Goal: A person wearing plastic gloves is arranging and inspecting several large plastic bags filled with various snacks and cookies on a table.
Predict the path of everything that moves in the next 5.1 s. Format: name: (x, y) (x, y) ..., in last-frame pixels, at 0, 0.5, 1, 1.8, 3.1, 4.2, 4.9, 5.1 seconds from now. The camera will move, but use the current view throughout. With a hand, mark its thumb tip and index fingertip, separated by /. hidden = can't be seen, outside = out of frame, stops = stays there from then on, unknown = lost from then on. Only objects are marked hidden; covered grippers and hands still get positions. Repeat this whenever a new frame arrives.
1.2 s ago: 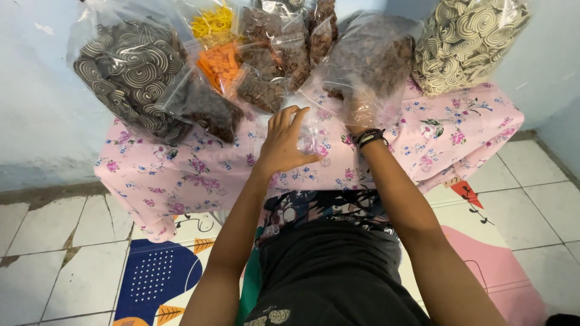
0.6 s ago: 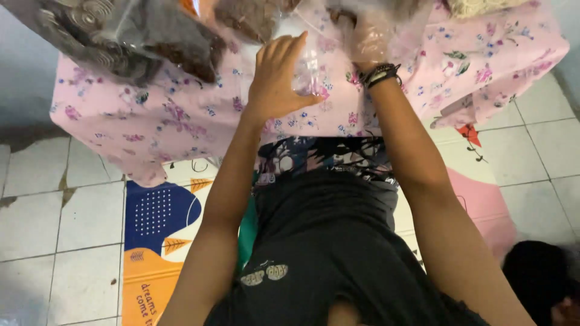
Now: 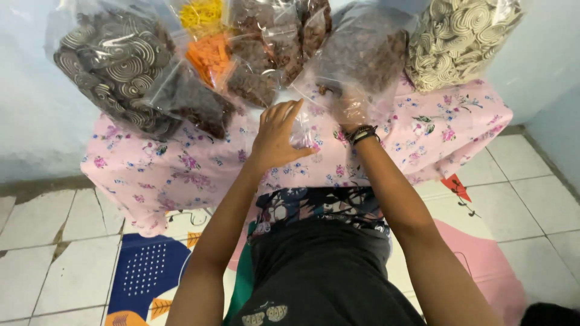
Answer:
small clear zip bag: (302, 129) (300, 132) (299, 132) (301, 132) (319, 122) (312, 115) stops
left hand: (315, 153)/(302, 101) (315, 151)/(298, 104) (314, 150)/(298, 106) (314, 149)/(301, 107) (331, 140)/(316, 96) (331, 133)/(309, 90) stops
right hand: (324, 86)/(334, 84) (331, 85)/(339, 88) (321, 84)/(335, 82) (327, 90)/(332, 85) (319, 96)/(324, 93) (328, 99)/(323, 97) (326, 98)/(326, 95) (326, 104)/(325, 96)

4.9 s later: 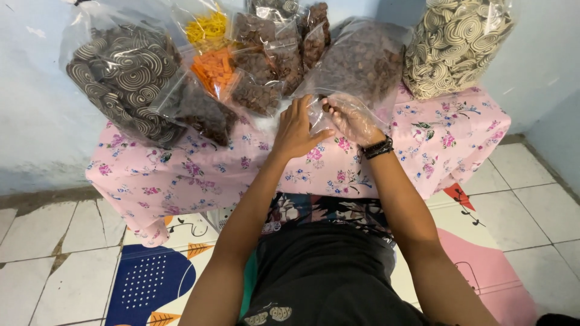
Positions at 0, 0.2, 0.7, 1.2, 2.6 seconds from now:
left hand: (333, 135)/(311, 97) (333, 137)/(312, 96) (332, 143)/(315, 97) (325, 138)/(316, 98) (338, 161)/(351, 101)
right hand: (329, 102)/(329, 98) (329, 107)/(328, 100) (319, 109)/(322, 96) (318, 102)/(333, 99) (328, 109)/(328, 105)

